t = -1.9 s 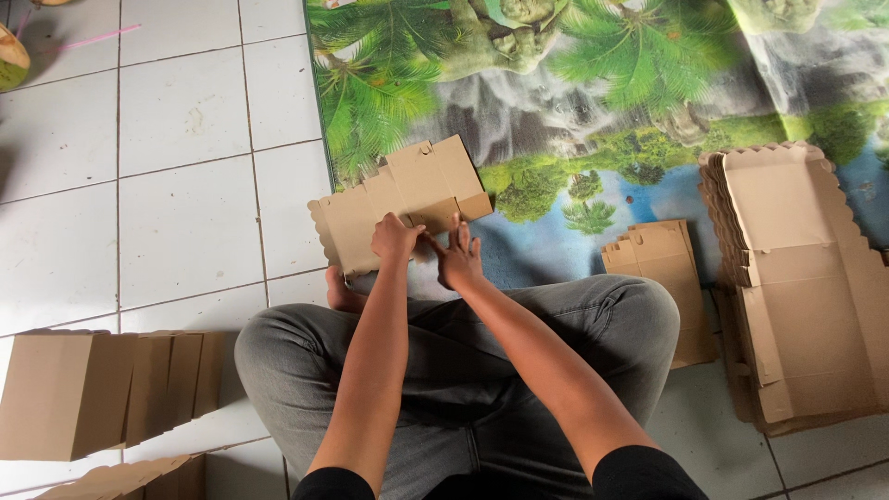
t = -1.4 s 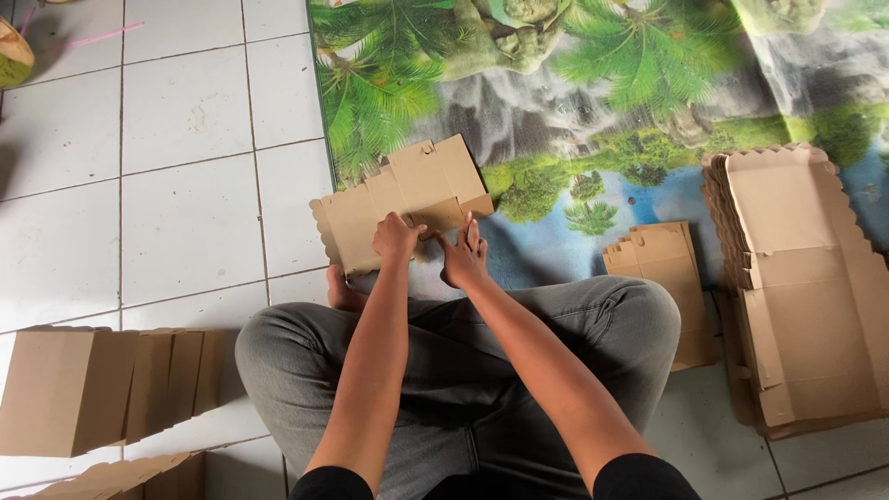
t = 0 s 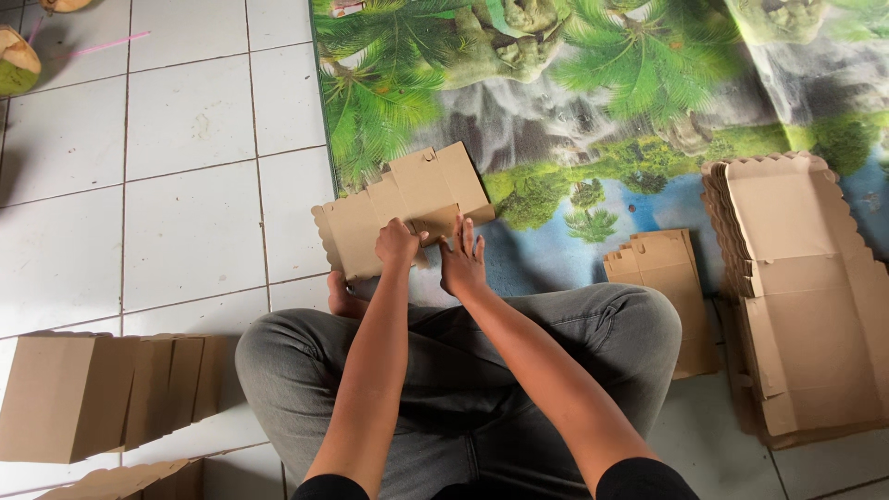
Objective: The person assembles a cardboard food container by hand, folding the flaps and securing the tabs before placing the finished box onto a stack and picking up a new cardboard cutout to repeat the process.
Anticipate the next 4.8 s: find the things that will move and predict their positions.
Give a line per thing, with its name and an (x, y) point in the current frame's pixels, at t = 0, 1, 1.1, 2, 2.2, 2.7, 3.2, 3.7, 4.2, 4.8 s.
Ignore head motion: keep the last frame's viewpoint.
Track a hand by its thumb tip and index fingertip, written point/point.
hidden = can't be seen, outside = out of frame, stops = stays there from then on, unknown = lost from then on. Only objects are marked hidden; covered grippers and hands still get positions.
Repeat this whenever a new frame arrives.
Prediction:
brown cardboard box cutout: (403, 208) (406, 207) (408, 205) (433, 190) (435, 189) (434, 188) (434, 187) (434, 187) (437, 188) (464, 177)
left hand: (425, 233)/(405, 234) (427, 231)/(410, 233) (429, 231)/(413, 233) (426, 228)/(416, 223) (425, 229)/(416, 227) (426, 229)/(420, 226) (426, 228)/(420, 225) (427, 229)/(420, 227) (426, 227)/(422, 225) (395, 230)/(387, 224)
right hand: (453, 267)/(442, 239) (468, 257)/(458, 229) (465, 257)/(454, 228) (468, 263)/(457, 223) (466, 262)/(453, 227) (460, 260)/(444, 230) (460, 258)/(449, 228) (450, 264)/(428, 234) (446, 269)/(425, 238) (462, 257)/(442, 224)

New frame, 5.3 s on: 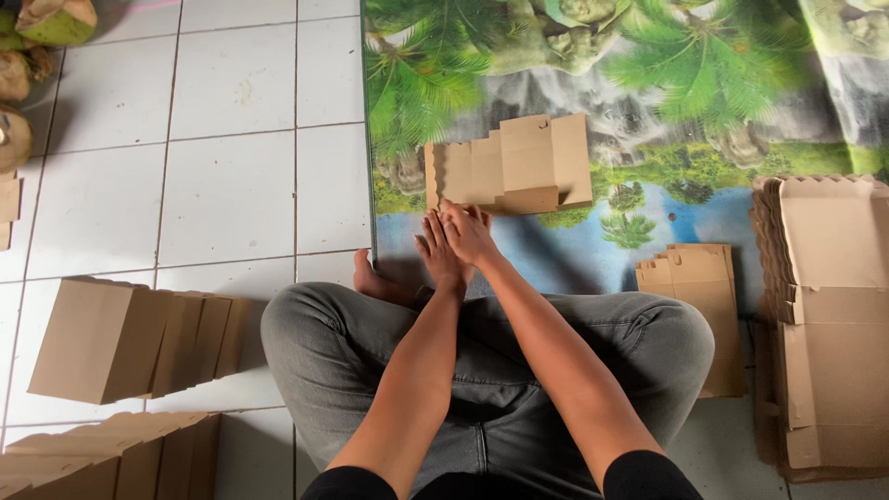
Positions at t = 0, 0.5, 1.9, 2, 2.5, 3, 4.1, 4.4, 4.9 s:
left hand: (459, 244)/(441, 214) (461, 250)/(448, 220) (459, 236)/(440, 215) (464, 232)/(438, 217) (469, 241)/(450, 224) (461, 234)/(436, 215) (442, 235)/(436, 210) (447, 241)/(445, 241) (462, 248)/(458, 238)
right hand: (462, 219)/(458, 204) (421, 203)/(427, 186) (399, 163)/(425, 139) (401, 155)/(423, 138) (421, 218)/(429, 188) (409, 169)/(424, 139) (513, 210)/(512, 204) (487, 241)/(481, 231) (477, 229)/(476, 228)

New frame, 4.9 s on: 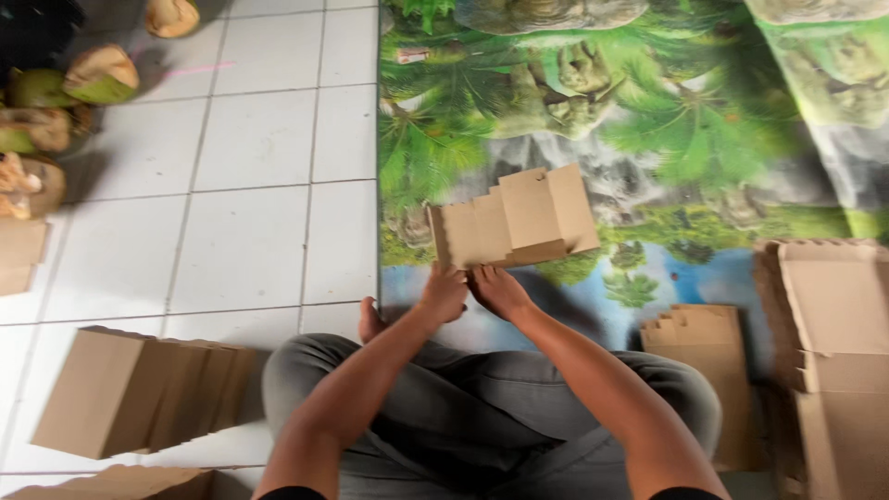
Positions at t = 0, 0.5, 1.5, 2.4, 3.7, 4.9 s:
brown cardboard box cutout: (510, 222) (510, 223) (505, 223) (506, 228) (503, 227) (459, 231)
left hand: (466, 301)/(462, 291) (454, 283)/(457, 274) (450, 271)/(447, 272) (448, 269)/(447, 270) (441, 269)/(436, 267) (428, 246)/(419, 232)
right hand: (480, 283)/(480, 281) (480, 275)/(474, 265) (461, 309)/(459, 289) (458, 313)/(451, 295) (454, 305)/(452, 303) (500, 281)/(536, 269)

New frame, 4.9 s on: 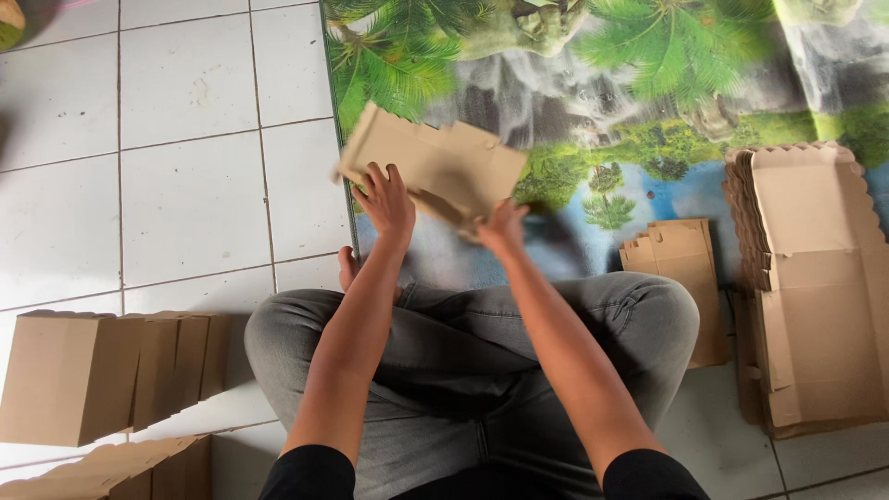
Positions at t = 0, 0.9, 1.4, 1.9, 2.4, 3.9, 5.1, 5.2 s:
brown cardboard box cutout: (431, 169) (399, 171) (398, 166) (398, 167) (398, 169) (400, 186) (408, 192) (410, 192)
left hand: (399, 188)/(388, 174) (419, 184)/(394, 180) (428, 205)/(392, 182) (431, 215)/(394, 182) (424, 226)/(393, 180) (399, 213)/(395, 190) (421, 226)/(406, 196) (432, 233)/(406, 197)
right hand: (479, 219)/(514, 202) (467, 212)/(476, 191) (439, 250)/(436, 232) (442, 252)/(439, 210) (445, 252)/(439, 210) (443, 276)/(442, 235) (444, 248)/(452, 239) (439, 253)/(442, 243)

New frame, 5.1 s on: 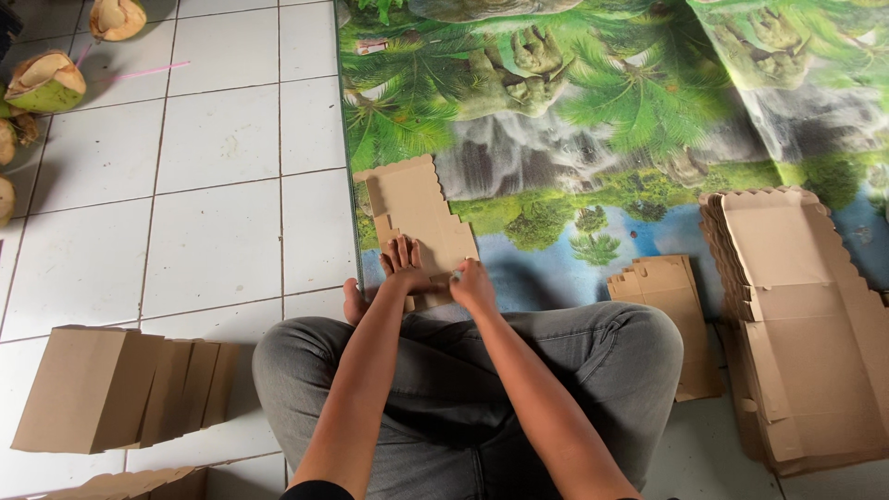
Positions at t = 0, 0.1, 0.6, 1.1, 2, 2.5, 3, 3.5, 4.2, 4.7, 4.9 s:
left hand: (429, 262)/(416, 235) (439, 271)/(416, 236) (440, 266)/(415, 233) (447, 275)/(415, 238) (442, 274)/(416, 235) (447, 276)/(415, 237) (448, 275)/(414, 235) (439, 276)/(414, 236) (436, 266)/(420, 231) (427, 264)/(424, 235) (428, 265)/(424, 236)
right hand: (451, 280)/(458, 273) (446, 285)/(449, 277) (445, 288)/(447, 283) (447, 300)/(445, 290) (447, 273)/(467, 256) (448, 272)/(467, 258) (457, 263)/(465, 260) (438, 265)/(443, 252) (439, 283)/(444, 271) (456, 283)/(451, 241) (455, 271)/(446, 232)

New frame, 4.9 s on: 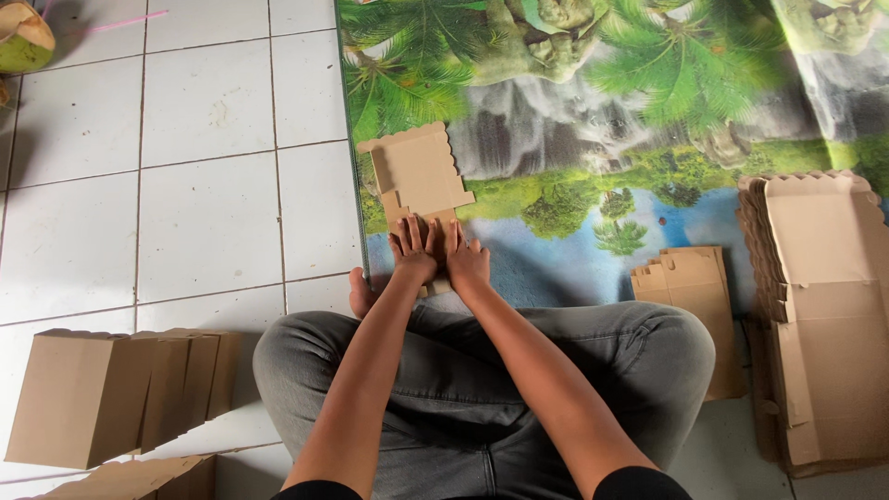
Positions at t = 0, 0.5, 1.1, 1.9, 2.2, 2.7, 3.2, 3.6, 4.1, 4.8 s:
left hand: (434, 254)/(430, 222) (448, 262)/(429, 219) (453, 260)/(430, 225) (454, 263)/(433, 228) (451, 266)/(432, 227) (451, 260)/(434, 228) (453, 267)/(436, 235) (465, 261)/(436, 239) (454, 269)/(443, 221) (463, 261)/(443, 219)
right hand: (463, 264)/(454, 221) (461, 265)/(449, 214) (464, 308)/(458, 256) (466, 270)/(454, 227) (459, 255)/(449, 211) (469, 301)/(458, 257) (460, 266)/(455, 220) (474, 242)/(493, 213) (448, 245)/(464, 208) (443, 225)/(454, 185)

